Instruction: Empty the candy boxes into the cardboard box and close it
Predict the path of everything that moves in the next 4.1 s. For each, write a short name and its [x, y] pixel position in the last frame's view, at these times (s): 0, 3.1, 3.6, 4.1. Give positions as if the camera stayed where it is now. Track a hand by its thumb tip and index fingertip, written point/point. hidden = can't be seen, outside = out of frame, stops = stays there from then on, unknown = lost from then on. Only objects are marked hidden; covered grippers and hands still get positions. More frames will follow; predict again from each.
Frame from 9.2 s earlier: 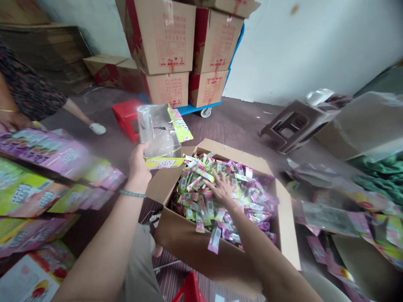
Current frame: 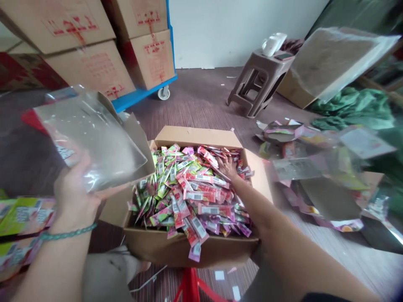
green candy box: hidden hidden [7, 215] [136, 177]

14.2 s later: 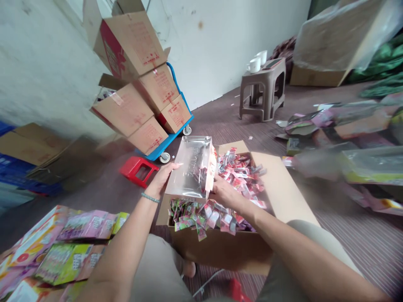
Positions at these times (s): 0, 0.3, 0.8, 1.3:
orange candy box: [192, 168] [157, 170] [195, 203] hidden
left hand: [181, 166]/[184, 165] [152, 170]/[159, 166] [179, 198]/[186, 193] [207, 225]/[206, 201]
right hand: [205, 191]/[199, 191] [220, 193]/[219, 189] [211, 194]/[208, 187] [255, 163]/[259, 154]

